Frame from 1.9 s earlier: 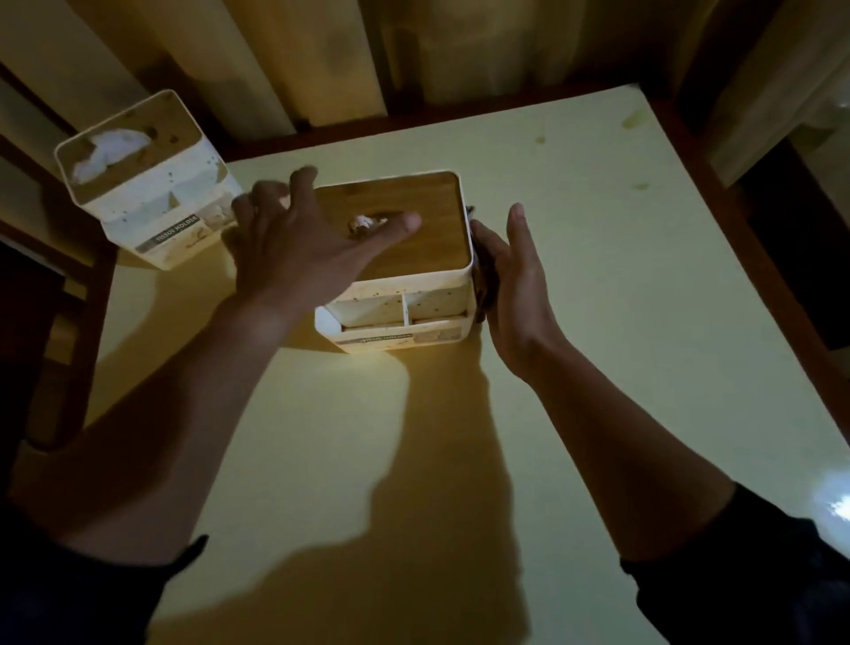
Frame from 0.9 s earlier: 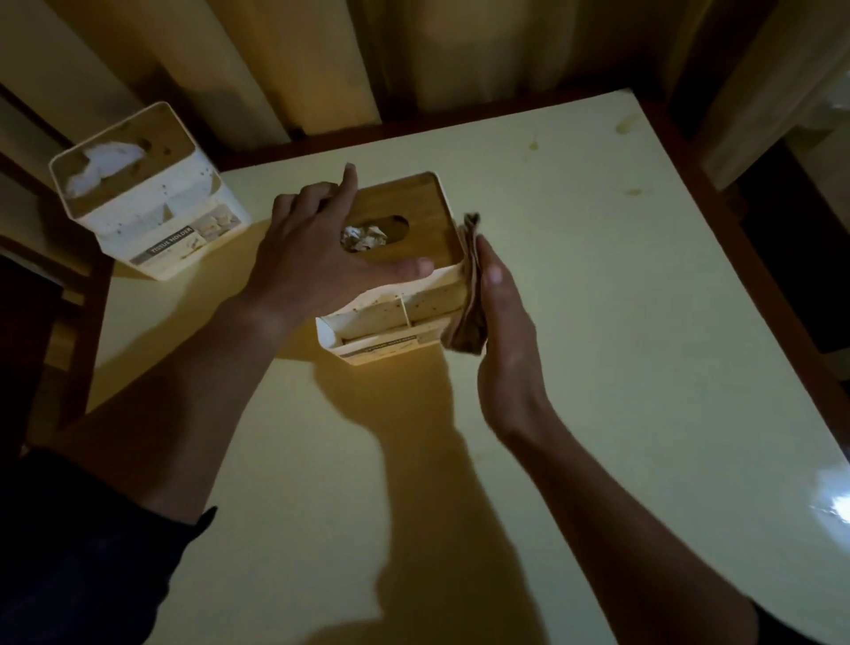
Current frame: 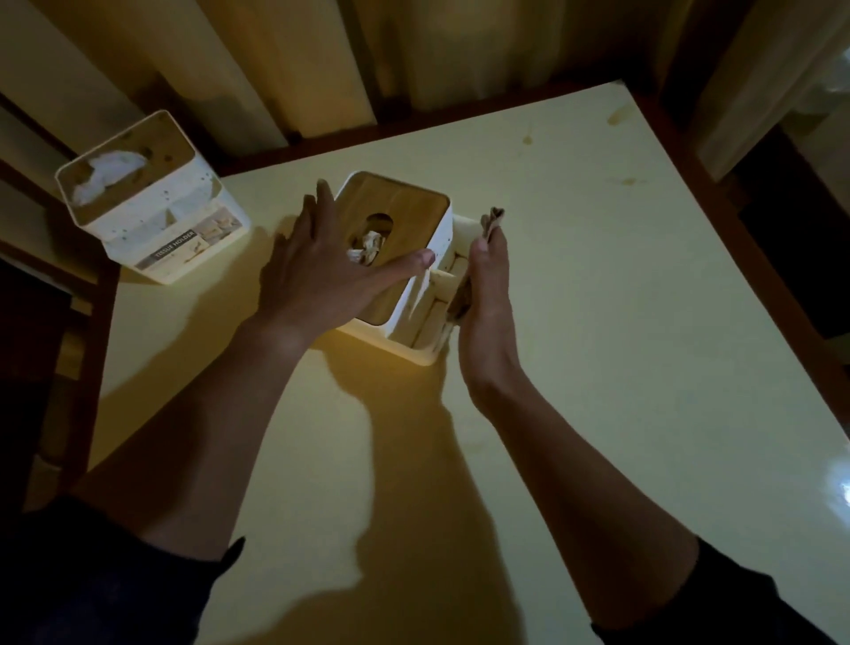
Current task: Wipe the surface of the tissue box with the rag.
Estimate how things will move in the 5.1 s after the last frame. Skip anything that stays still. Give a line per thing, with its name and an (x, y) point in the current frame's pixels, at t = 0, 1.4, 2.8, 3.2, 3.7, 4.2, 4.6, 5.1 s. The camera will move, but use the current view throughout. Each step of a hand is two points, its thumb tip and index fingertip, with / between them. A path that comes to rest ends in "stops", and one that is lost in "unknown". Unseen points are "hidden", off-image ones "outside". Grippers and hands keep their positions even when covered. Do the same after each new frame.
brown rag: (469, 277) (442, 324) (410, 352) (477, 287) (437, 333) (428, 313) (390, 319) (395, 301)
left hand: (429, 257)/(328, 180) (425, 246)/(330, 196) (420, 245)/(327, 199) (420, 248)/(329, 200) (419, 238)/(325, 192) (411, 233)/(324, 185) (398, 257)/(322, 186) (406, 236)/(322, 186)
right hand: (475, 230)/(470, 220) (430, 311)/(470, 283) (343, 381)/(451, 304) (442, 169)/(426, 216) (389, 367)/(455, 285) (427, 307)/(431, 275) (379, 238)/(363, 277) (400, 258)/(382, 259)

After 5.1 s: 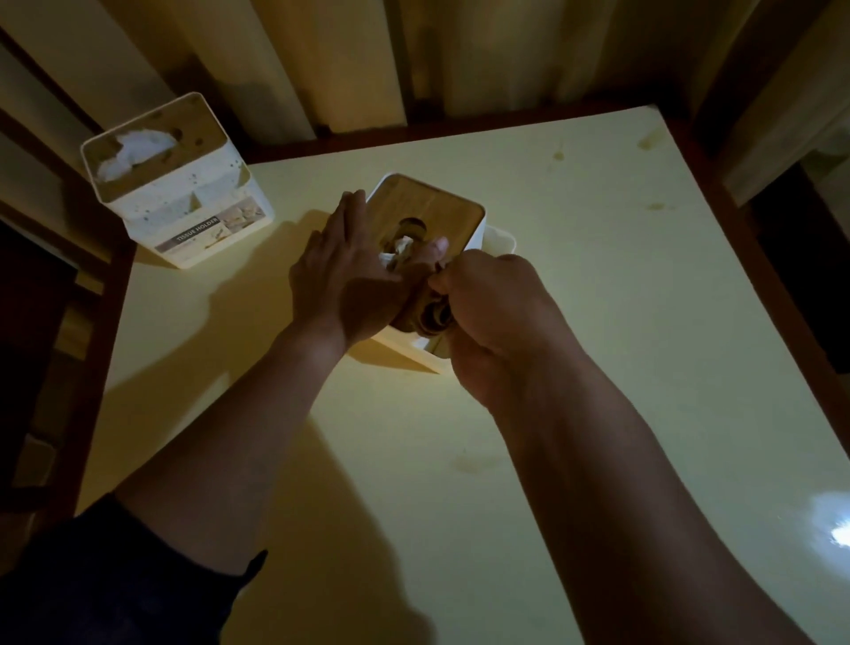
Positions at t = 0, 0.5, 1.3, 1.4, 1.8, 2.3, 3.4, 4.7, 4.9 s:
white tissue box with wooden lid: (425, 262) (423, 263) (431, 271) (430, 271) (429, 270) (427, 271) (422, 264) (414, 244) (417, 245)
brown rag: (430, 310) (421, 278) (509, 240) (500, 248) (477, 247) (465, 236) (500, 246) (372, 313) (368, 335)
left hand: (441, 244)/(357, 185) (417, 267)/(352, 189) (408, 226)/(360, 182) (407, 241)/(359, 182) (408, 246)/(361, 178) (410, 248)/(361, 182) (425, 234)/(380, 173) (392, 219)/(380, 174) (392, 219)/(381, 174)
right hand: (439, 267)/(421, 267) (427, 255)/(415, 237) (502, 205)/(512, 206) (489, 211)/(487, 203) (452, 211)/(447, 216) (447, 207)/(450, 220) (502, 227)/(482, 243) (383, 314)/(388, 321) (378, 341)/(376, 329)

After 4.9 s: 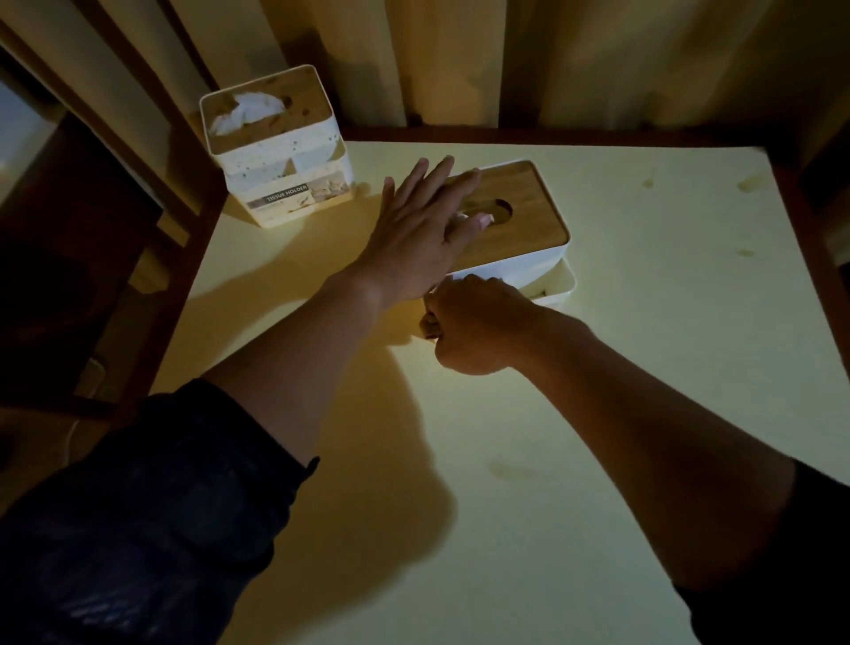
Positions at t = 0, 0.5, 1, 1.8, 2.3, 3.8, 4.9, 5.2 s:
white tissue box with wooden lid: (495, 246) (496, 248) (498, 251) (491, 259) stops
brown rag: (432, 323) (432, 330) (442, 337) (590, 278) (513, 316) (512, 328) (508, 320) (507, 311)
left hand: (478, 216)/(474, 170) (480, 219)/(477, 173) (481, 223)/(479, 175) (481, 225)/(486, 178) (483, 225)/(486, 179) (484, 226)/(489, 183) stops
right hand: (442, 331)/(439, 319) (449, 341)/(439, 333) (453, 340)/(445, 323) (602, 289)/(584, 273) (532, 326)/(539, 335) (533, 327)/(522, 323) (535, 317)/(503, 318) (512, 320)/(508, 323)

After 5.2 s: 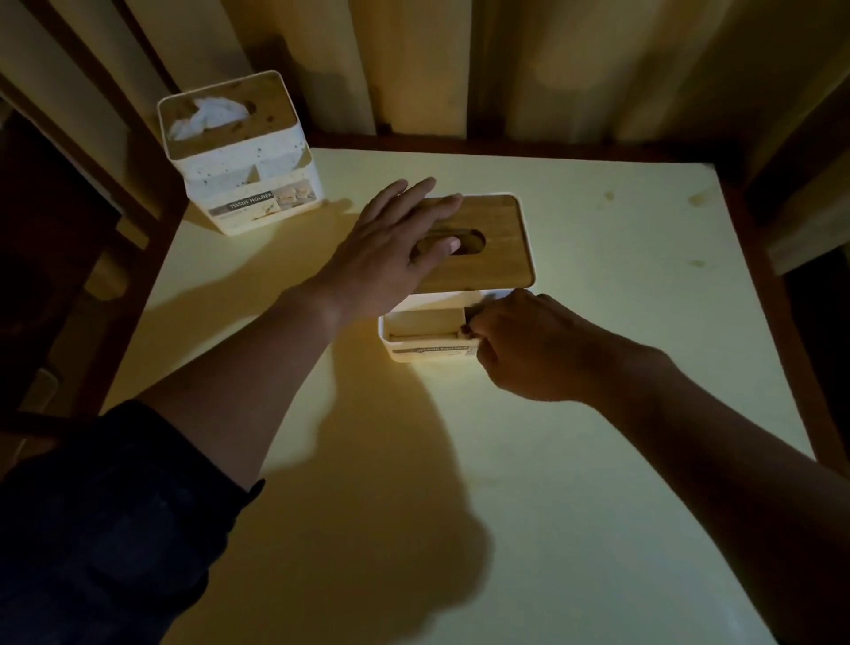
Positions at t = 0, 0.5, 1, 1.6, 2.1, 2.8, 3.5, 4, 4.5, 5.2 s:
brown rag: (471, 322) (471, 321) (446, 303) (406, 334) (393, 321) (395, 310) (394, 320) stops
white tissue: hidden hidden hidden hidden hidden hidden (470, 248) (465, 245) (461, 243) (453, 240)
left hand: (450, 241)/(454, 198) (447, 240)/(454, 198) (451, 238)/(454, 195) (448, 242)/(454, 198) (448, 241)/(455, 198) (447, 252)/(447, 260) (496, 234)/(467, 225) (480, 226)/(451, 250) (480, 237)/(473, 225) (447, 211)/(466, 202)
right hand: (476, 331)/(473, 333) (472, 338)/(478, 334) (480, 296)/(443, 281) (433, 332)/(422, 329) (389, 353)/(390, 328) (392, 338)/(392, 318) (398, 341)/(396, 326) (400, 337)/(395, 315) (399, 341)/(395, 305) (397, 357)/(387, 317)

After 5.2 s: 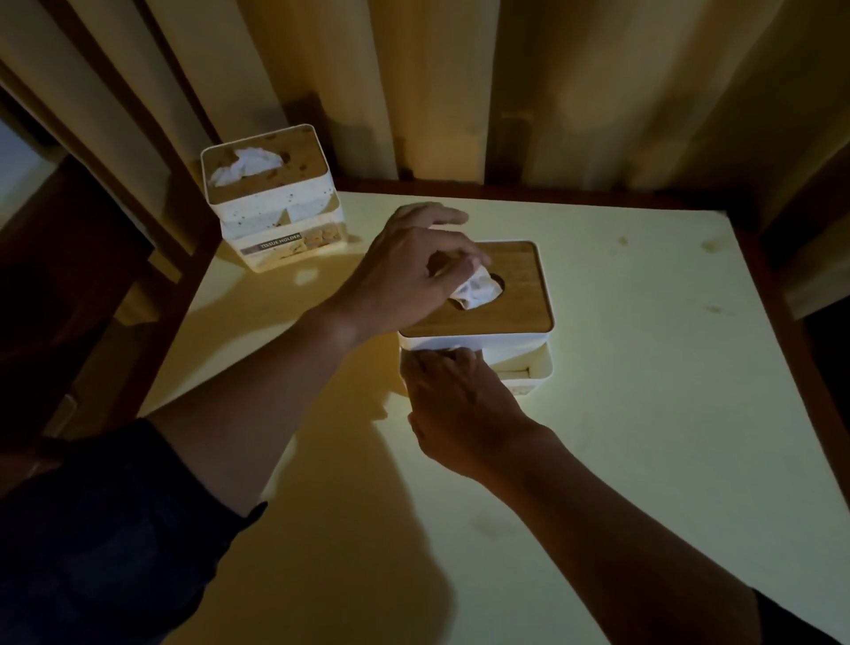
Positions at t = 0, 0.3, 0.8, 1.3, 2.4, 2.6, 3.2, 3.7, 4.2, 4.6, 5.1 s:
brown rag: (414, 360) (417, 358) (414, 370) (439, 367) (494, 363) (498, 374) (555, 384) (590, 399) (560, 383) (526, 410) (609, 386)
left hand: (470, 258)/(488, 249) (474, 281)/(480, 228) (472, 282)/(467, 232) (473, 283)/(468, 229) (472, 284)/(467, 229) (472, 288)/(470, 232) (471, 289)/(471, 233) stops
right hand: (416, 396)/(407, 356) (429, 374)/(410, 354) (428, 384)/(408, 376) (470, 381)/(446, 374) (509, 393)/(496, 368) (511, 372)/(494, 370) (555, 405)/(546, 369) (620, 398)/(629, 358) (546, 369)/(537, 381) (553, 372)/(542, 388) (623, 364)/(618, 336)

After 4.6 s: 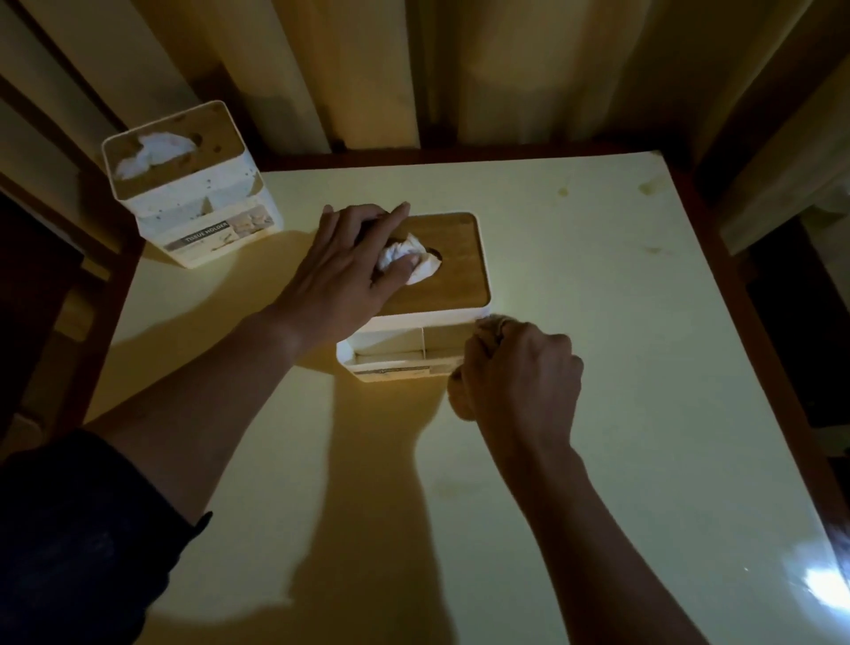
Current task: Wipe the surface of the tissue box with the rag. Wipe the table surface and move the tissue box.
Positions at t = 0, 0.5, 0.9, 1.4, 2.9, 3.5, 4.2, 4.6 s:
white tissue box with wooden lid: (413, 295) (412, 298) (414, 296) (411, 296) (418, 291) (430, 271) (450, 249) (452, 251)
brown rag: (470, 372) (542, 339) (494, 273) (472, 284) (529, 389) (542, 240) (628, 179) (595, 279)
left hand: (407, 256)/(400, 205) (408, 258)/(402, 205) (406, 258)/(404, 208) (406, 256)/(403, 206) (405, 253)/(397, 205) (423, 229)/(418, 183) (449, 210)/(448, 166) (448, 211)/(450, 164)
right hand: (492, 332)/(485, 348) (552, 315)/(547, 288) (507, 241)/(449, 247) (481, 317)/(472, 266) (506, 440)/(496, 379) (502, 258)/(495, 225) (597, 179)/(618, 161) (564, 309)/(568, 268)

